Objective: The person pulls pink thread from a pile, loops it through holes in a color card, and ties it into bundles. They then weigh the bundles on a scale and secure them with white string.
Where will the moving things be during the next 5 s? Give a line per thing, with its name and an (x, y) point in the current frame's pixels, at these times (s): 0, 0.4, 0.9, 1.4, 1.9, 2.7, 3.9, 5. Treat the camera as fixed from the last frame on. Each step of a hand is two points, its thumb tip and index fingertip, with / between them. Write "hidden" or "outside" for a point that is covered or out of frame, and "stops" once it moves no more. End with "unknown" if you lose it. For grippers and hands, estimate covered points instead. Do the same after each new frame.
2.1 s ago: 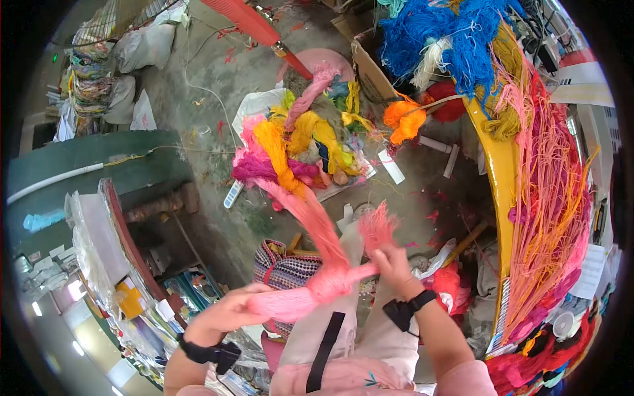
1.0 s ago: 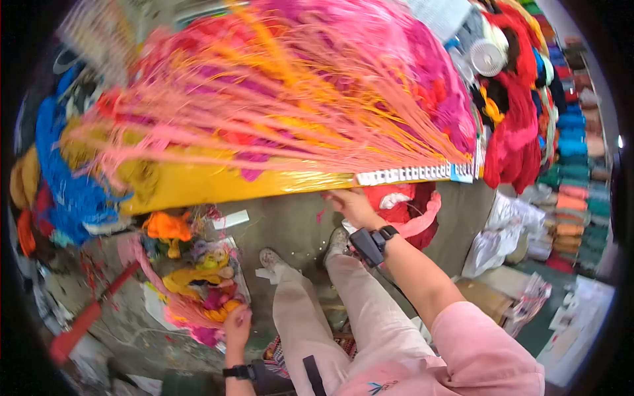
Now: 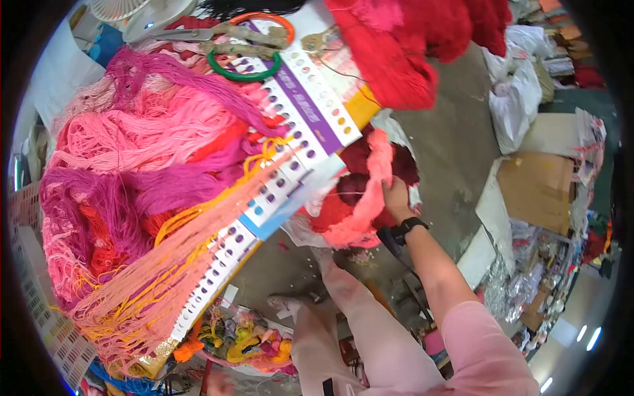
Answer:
coral pink thread skein: (374, 190) (364, 207) (260, 373) outside outside hidden hidden hidden
left hand: (230, 383)/(227, 376) (273, 377)/(272, 372) outside outside unknown
right hand: (382, 180)/(391, 178) (381, 188)/(383, 182) (302, 391)/(297, 385) outside unknown

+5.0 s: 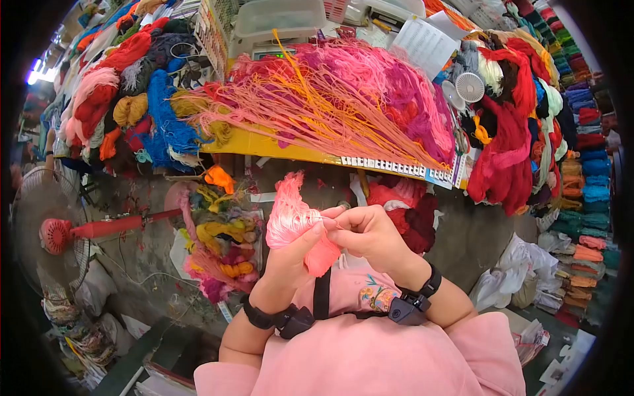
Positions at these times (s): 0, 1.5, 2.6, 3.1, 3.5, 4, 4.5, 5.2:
coral pink thread skein: (299, 228) (313, 230) (316, 213) (287, 186) (253, 187) (230, 209) (240, 170) (320, 158)
bunch of pink strands: hidden hidden (386, 191) (434, 119) (406, 172) (477, 200) (452, 109) (378, 130)
left hand: (316, 225)/(332, 216) (327, 229)/(340, 213) (307, 215)/(322, 209) (221, 197)/(220, 192) (240, 175)/(243, 173) (181, 225)/(178, 224) (252, 172)/(259, 169) (336, 161)/(337, 165)
right hand: (333, 229)/(328, 234) (350, 237)/(351, 235) (389, 220)/(384, 223) (472, 119)/(474, 124) (475, 109)/(473, 107) (547, 131)/(545, 134) (446, 126)/(445, 124) (346, 168)/(345, 155)

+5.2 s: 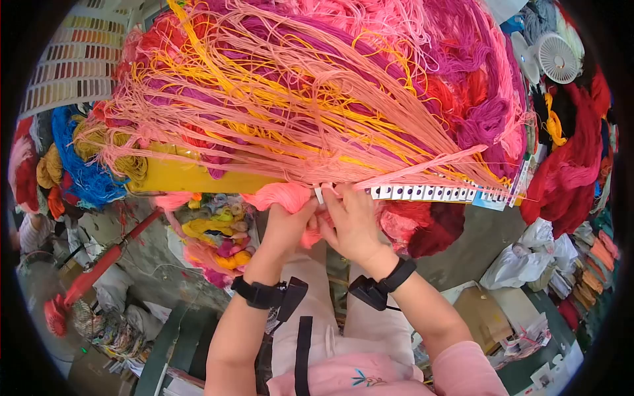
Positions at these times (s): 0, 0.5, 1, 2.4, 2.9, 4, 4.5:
coral pink thread skein: (282, 198) (273, 198) (298, 190) outside outside outside outside
bunch of pink strands: (406, 171) (409, 172) (404, 175) (193, 167) stops
left hand: (315, 200)/(316, 207) (299, 198)/(297, 207) (317, 198)/(318, 198) outside outside outside outside
right hand: (333, 216)/(330, 194) (340, 211)/(332, 195) (340, 199)/(342, 182) outside outside outside outside

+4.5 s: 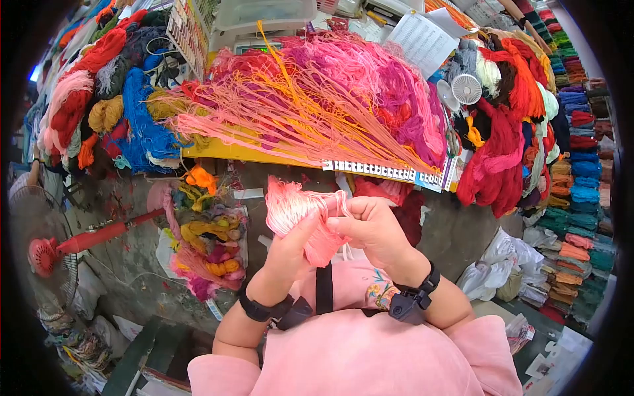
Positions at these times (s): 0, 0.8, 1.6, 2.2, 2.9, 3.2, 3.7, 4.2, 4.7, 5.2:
coral pink thread skein: (302, 218) (324, 199) (348, 189) (328, 194) (329, 196) (324, 199) (312, 198) (317, 197) (322, 180) (281, 171)
bunch of pink strands: hidden hidden hidden hidden hidden hidden hidden hidden (368, 172) (417, 143)
left hand: (312, 211)/(333, 199) (328, 190)/(342, 181) (363, 193)/(372, 194) (358, 197)/(361, 193) (356, 195)/(366, 189) (349, 196)/(351, 194) (339, 198)/(341, 194) (325, 188)/(353, 184) (338, 180)/(356, 181) (221, 164)/(215, 169)
right hand: (332, 221)/(323, 217) (387, 211)/(387, 211) (385, 199)/(371, 206) (376, 211)/(363, 214) (375, 213)/(367, 216) (375, 205)/(367, 209) (366, 204)/(359, 208) (363, 203)/(355, 201) (384, 189)/(378, 188) (471, 131)/(467, 132)

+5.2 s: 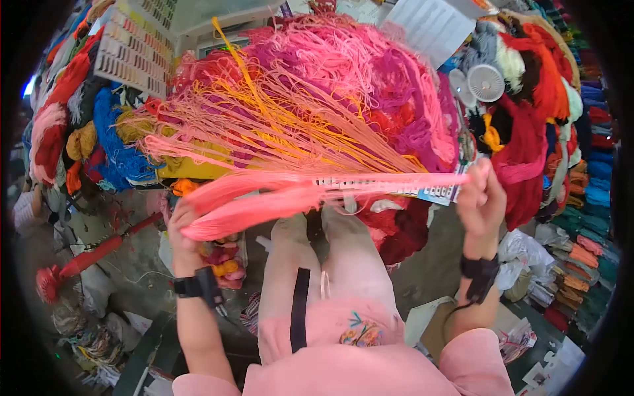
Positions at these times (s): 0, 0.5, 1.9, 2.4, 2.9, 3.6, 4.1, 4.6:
coral pink thread skein: (248, 203) (204, 201) (292, 186) (259, 188) (225, 189) (270, 193) (237, 259) (218, 309)
bunch of pink strands: (411, 180) (467, 150) (372, 178) (294, 190) (232, 166) stops
left hand: (179, 203)/(173, 210) (209, 193)/(219, 186) (299, 180)/(300, 183) (251, 168)/(256, 167) (222, 180)/(231, 177) (249, 180)/(267, 183) (242, 262)/(273, 234) (209, 311)/(243, 291)
right hand: (492, 168)/(487, 171) (477, 136)/(472, 127) (329, 190)/(326, 181) (318, 188)/(322, 176) (315, 188)/(319, 177) (318, 192)/(321, 176) (285, 269)/(282, 268) (260, 315)/(254, 313)

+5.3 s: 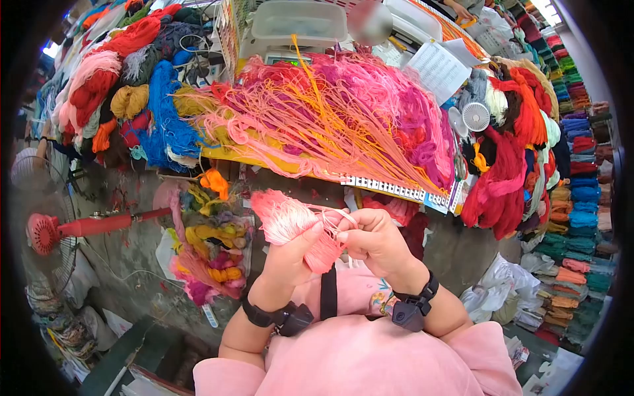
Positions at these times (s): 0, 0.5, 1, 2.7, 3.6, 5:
coral pink thread skein: (297, 226) (288, 222) (297, 215) (206, 209) (345, 175) (274, 163)
bunch of pink strands: hidden hidden (336, 202) (390, 247) (399, 180) (324, 160)
left hand: (319, 226)/(330, 210) (313, 222)/(321, 206) (316, 214)/(323, 197) (156, 204)/(157, 200) (358, 181)/(357, 183) (258, 121)/(263, 122)
right hand: (341, 235)/(340, 233) (330, 229)/(329, 229) (345, 218)/(343, 216) (524, 172)/(524, 173) (366, 190)/(367, 178) (360, 184)/(364, 175)

